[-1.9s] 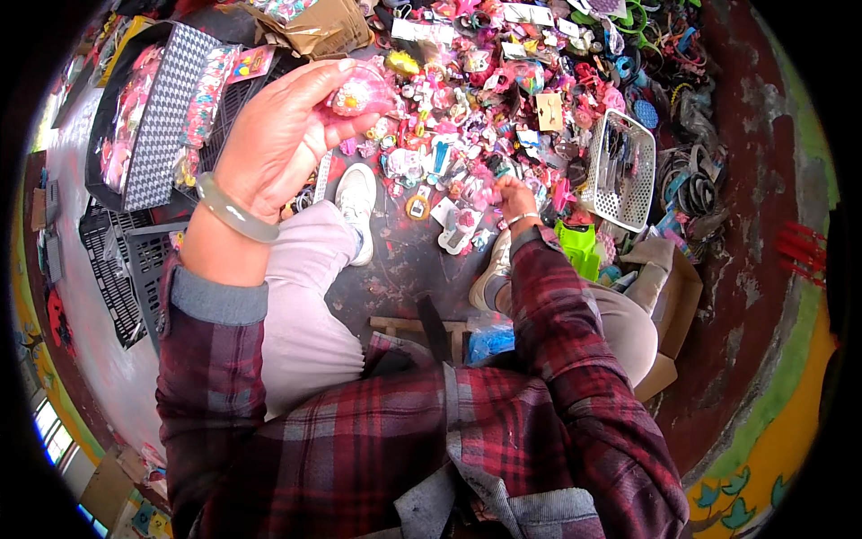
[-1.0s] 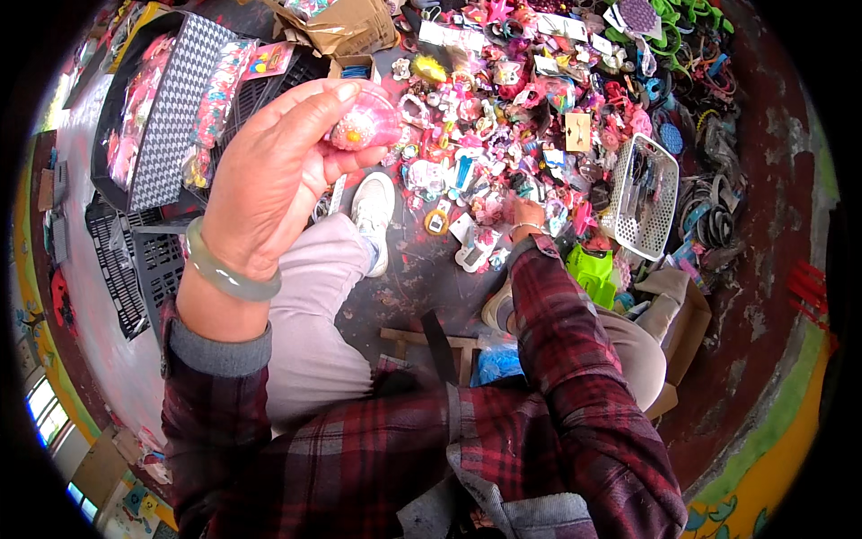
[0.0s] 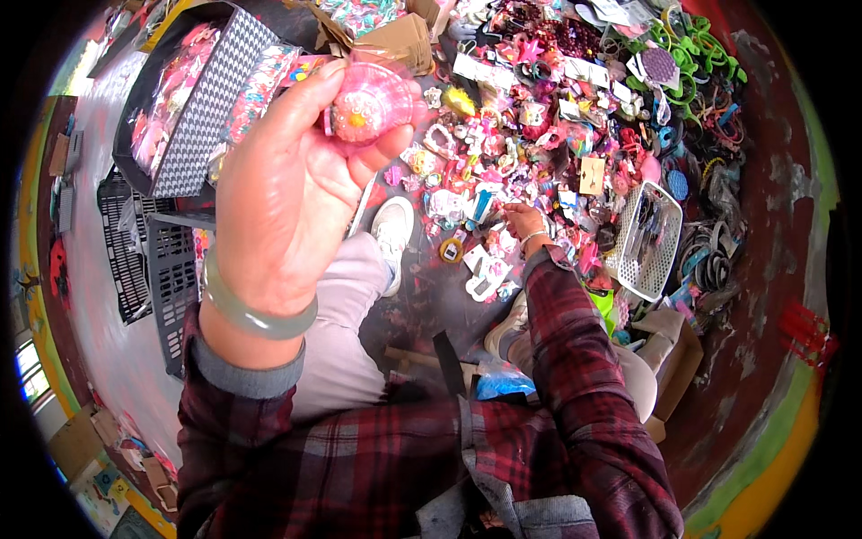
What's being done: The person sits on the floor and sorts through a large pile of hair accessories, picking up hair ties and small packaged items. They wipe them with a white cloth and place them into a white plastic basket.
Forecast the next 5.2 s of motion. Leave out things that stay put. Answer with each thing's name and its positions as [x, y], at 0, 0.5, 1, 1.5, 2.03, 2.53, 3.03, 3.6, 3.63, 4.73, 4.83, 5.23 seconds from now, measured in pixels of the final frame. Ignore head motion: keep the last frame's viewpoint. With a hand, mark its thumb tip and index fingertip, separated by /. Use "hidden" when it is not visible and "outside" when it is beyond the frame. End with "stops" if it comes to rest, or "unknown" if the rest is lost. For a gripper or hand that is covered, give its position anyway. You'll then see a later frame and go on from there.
pink mini hat hair clip with yellow flower: [369, 104] [373, 68] [368, 50] [391, 64] [395, 83] [390, 91] [398, 96] [410, 86] [400, 90] [403, 115] [412, 112] [460, 122]
pink and white hair tie: hidden hidden hidden hidden hidden hidden hidden hidden hidden [485, 159] [489, 161] [521, 175]
left hand: [320, 72]/[363, 63] [320, 37]/[368, 35] [326, 22]/[365, 25] [339, 31]/[380, 35] [344, 53]/[385, 54] [346, 56]/[384, 58] [354, 62]/[391, 64] [369, 49]/[406, 53] [361, 53]/[397, 56] [366, 85]/[398, 85] [379, 87]/[406, 86] [434, 90]/[458, 87]
right hand: [507, 210]/[502, 208] [505, 163]/[502, 144] [490, 150]/[495, 130] [471, 219]/[465, 200] [487, 168]/[493, 150] [448, 229]/[444, 216] [497, 195]/[502, 177] [501, 221]/[505, 218] [496, 216]/[500, 215] [495, 168]/[492, 144] [504, 164]/[495, 146] [526, 178]/[521, 155]

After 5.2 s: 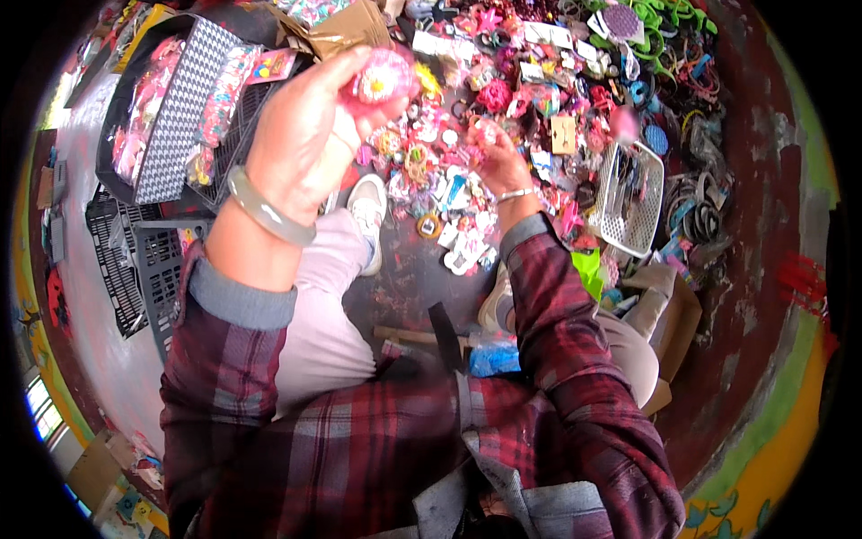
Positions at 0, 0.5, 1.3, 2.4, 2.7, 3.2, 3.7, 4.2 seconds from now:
pink mini hat hair clip with yellow flower: [382, 77] [417, 93] [406, 105] [387, 107] [390, 107] [383, 109] [385, 109] [377, 113]
pink and white hair tie: [482, 136] [529, 209] hidden hidden hidden hidden hidden hidden
left hand: [352, 53]/[377, 47] [396, 65]/[414, 61] [390, 67]/[412, 78] [352, 79]/[382, 75] [354, 78]/[383, 73] [350, 80]/[379, 79] stops
right hand: [487, 137]/[480, 117] [546, 191]/[537, 198] [467, 229]/[473, 234] [491, 191]/[494, 191] [468, 195]/[470, 191] [505, 184]/[513, 173] [502, 193]/[506, 197] [499, 160]/[501, 158]

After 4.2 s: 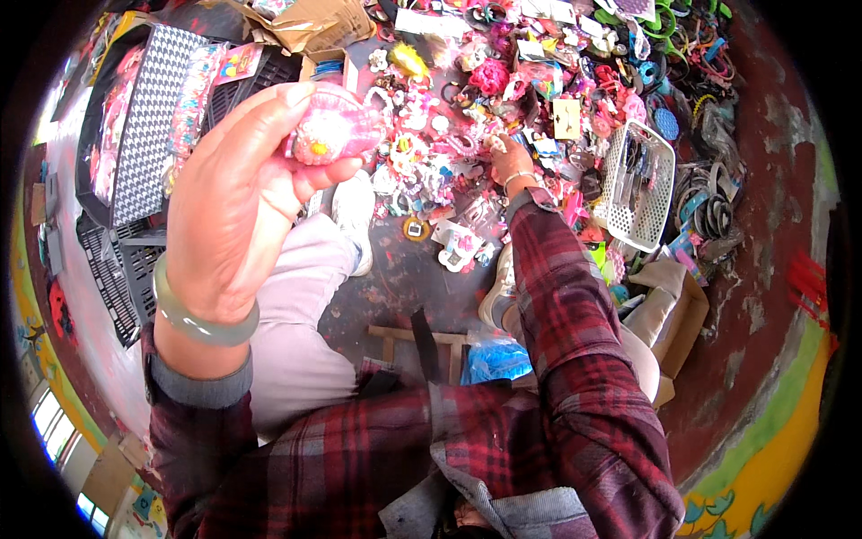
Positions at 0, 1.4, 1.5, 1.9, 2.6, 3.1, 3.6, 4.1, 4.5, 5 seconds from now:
pink mini hat hair clip with yellow flower: [331, 129] [448, 111] [487, 115] [557, 238] [531, 201] [483, 173] [504, 183] [491, 192] [474, 185] [496, 212]
pale lacy hair accessory: hidden [599, 160] [645, 204] [625, 265] [589, 252] [609, 236] [583, 230] [568, 242] [567, 224] [617, 196]
pink and white hair tie: hidden [613, 222] [641, 279] [614, 351] [605, 342] [624, 330] [618, 323] [605, 328] [592, 324] [631, 303]
left hand: [285, 90]/[331, 84] [432, 65]/[466, 77] [477, 74]/[507, 89] [569, 204]/[586, 189] [561, 271]/[536, 96] [444, 181]/[487, 106] [467, 184]/[514, 120] [527, 253]/[498, 109] [517, 257]/[480, 97] [352, 139]/[523, 118]
right hand: [502, 147]/[505, 145] [637, 171]/[596, 142] [654, 225]/[639, 203] [611, 313]/[660, 228] [603, 277]/[599, 232] [663, 247]/[639, 213] [631, 259]/[604, 210] [609, 268]/[586, 223] [584, 264]/[578, 224] [662, 215]/[631, 197]

